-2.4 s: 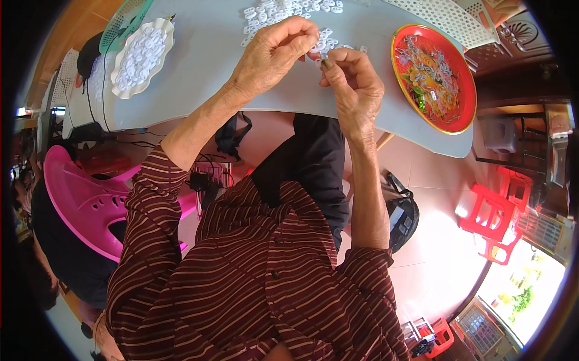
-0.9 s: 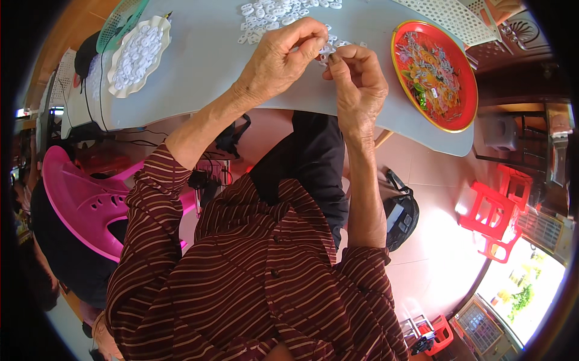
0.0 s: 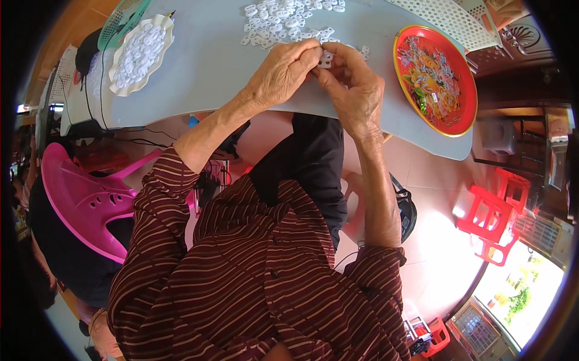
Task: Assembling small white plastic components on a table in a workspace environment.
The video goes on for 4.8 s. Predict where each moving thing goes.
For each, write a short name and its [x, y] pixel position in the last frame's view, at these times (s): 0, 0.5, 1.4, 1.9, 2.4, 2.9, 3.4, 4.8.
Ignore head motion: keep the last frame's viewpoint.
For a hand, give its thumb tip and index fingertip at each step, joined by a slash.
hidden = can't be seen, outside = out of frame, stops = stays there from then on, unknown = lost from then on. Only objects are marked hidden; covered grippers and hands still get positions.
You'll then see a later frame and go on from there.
small white plastic piece: hidden hidden [327, 65] [327, 65] [327, 65] [323, 62] [331, 45] [323, 66]
left hand: [319, 51]/[317, 57] [314, 57]/[314, 66] [290, 45]/[302, 68] [284, 44]/[296, 65] [292, 47]/[302, 65] [297, 50]/[304, 63] [311, 52]/[315, 56] [319, 69]/[324, 69]
right hand: [321, 71]/[327, 48] [320, 72]/[327, 59] outside [357, 40]/[355, 37] [329, 48]/[331, 42] [331, 64]/[333, 62] [339, 50]/[337, 48] [369, 37]/[369, 35]

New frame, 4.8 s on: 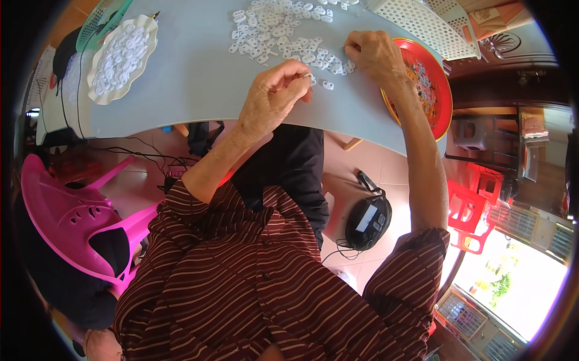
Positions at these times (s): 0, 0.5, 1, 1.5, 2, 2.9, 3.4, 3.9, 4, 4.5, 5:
small white plastic piece: [310, 78] [310, 79] [311, 78] [309, 77] [321, 85] stops
tiny plastic pin: hidden hidden [356, 38] [324, 65] [328, 86] [324, 85] hidden hidden hidden hidden hidden
left hand: [306, 81]/[311, 80] [308, 83]/[311, 82] [311, 83]/[311, 85] [309, 80]/[311, 83] [318, 88]/[318, 90] [317, 90]/[318, 90] [318, 92]/[316, 96] [319, 89]/[318, 95] stops
right hand: [353, 47]/[352, 45] [353, 50]/[355, 49] [356, 44]/[353, 38] [334, 68]/[329, 64] [332, 85]/[336, 70] [329, 88]/[336, 71] [329, 89]/[326, 88] [330, 87]/[328, 81] [330, 84]/[328, 77] [329, 81]/[327, 80] [328, 80]/[324, 84]

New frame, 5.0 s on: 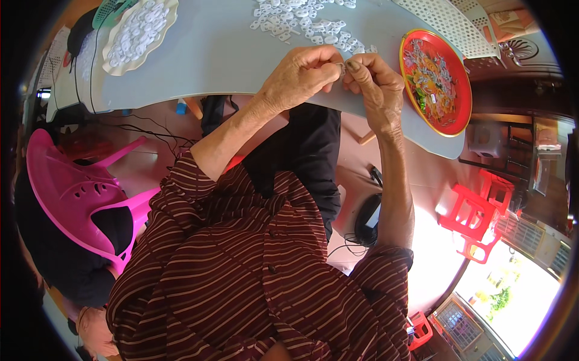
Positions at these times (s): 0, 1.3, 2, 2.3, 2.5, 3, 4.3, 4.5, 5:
right hand: [351, 62]/[346, 66] [346, 54]/[344, 65] [348, 50]/[346, 67] [347, 49]/[347, 67] [347, 50]/[348, 69] [351, 68]/[346, 75] [356, 63]/[350, 70] [354, 61]/[348, 66] [345, 65]/[343, 69]

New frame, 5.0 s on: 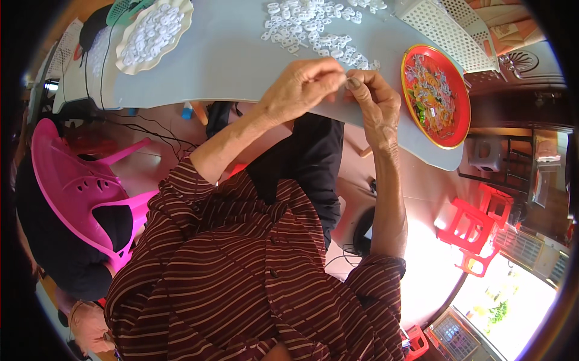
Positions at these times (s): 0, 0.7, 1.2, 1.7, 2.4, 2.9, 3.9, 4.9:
small white plastic cover: hidden hidden [345, 43] [360, 56] [360, 57] [359, 62] [366, 69] [353, 73]
left hand: [344, 80]/[343, 84] [334, 57]/[329, 52] [349, 52]/[349, 53] [356, 52]/[358, 54] [354, 54]/[358, 55] [356, 56]/[358, 55] [363, 65]/[354, 71] [352, 64]/[346, 67]
right hand: [351, 79]/[349, 82] [351, 80]/[350, 80] [359, 77]/[358, 74] [356, 77]/[366, 65] [353, 80]/[366, 62] [353, 80]/[367, 63] [362, 78]/[370, 65] [348, 82]/[360, 63]

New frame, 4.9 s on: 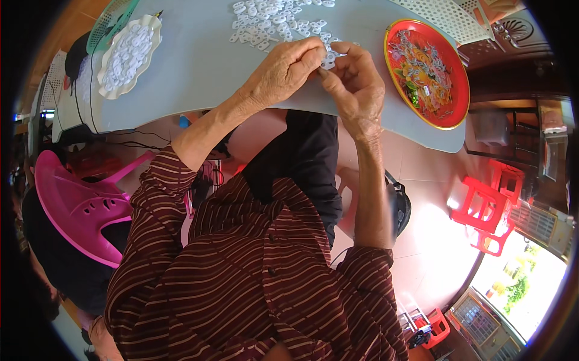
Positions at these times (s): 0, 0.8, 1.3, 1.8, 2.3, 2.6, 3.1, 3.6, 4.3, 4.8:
small white plastic cover: [328, 60] [331, 58] [326, 68] [324, 73] hidden hidden hidden hidden hidden hidden
left hand: [324, 52]/[322, 56] [325, 55]/[319, 59] [320, 58]/[312, 69] [317, 63]/[312, 70] [305, 56]/[303, 80] [308, 65]/[307, 86] [311, 66]/[311, 84] [305, 58]/[308, 77] [311, 65]/[312, 79] [307, 41]/[315, 43]
right hand: [324, 71]/[335, 49] [327, 68]/[333, 50] [316, 75]/[324, 61] [318, 77]/[325, 70] [393, 16]/[394, 10] outside [290, 16]/[283, 10] [334, 13]/[332, 9] [329, 26]/[333, 22] [318, 39]/[317, 42]

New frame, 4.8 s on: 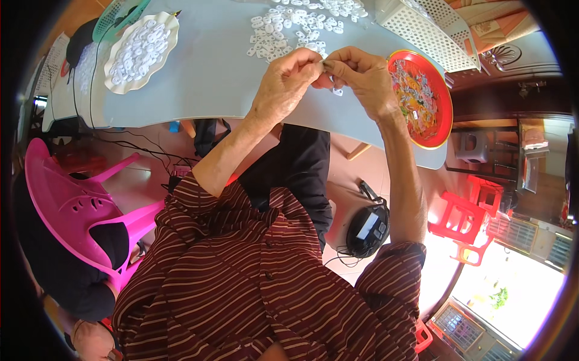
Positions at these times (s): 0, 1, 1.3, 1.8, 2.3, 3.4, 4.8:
small white plastic piece: [324, 65] [317, 74] [317, 73] [312, 77] [314, 80] [318, 83] [323, 84]
left hand: [319, 65]/[325, 66] [313, 77]/[318, 79] [312, 75]/[318, 77] [310, 79]/[316, 75] [310, 79]/[316, 82] [316, 82]/[314, 86] [317, 81]/[319, 85]
right hand: [328, 63]/[326, 66] [347, 55]/[349, 57] [347, 60]/[349, 60] [325, 85]/[320, 82] [330, 78]/[330, 70] [326, 83]/[326, 76] [333, 75]/[326, 80]

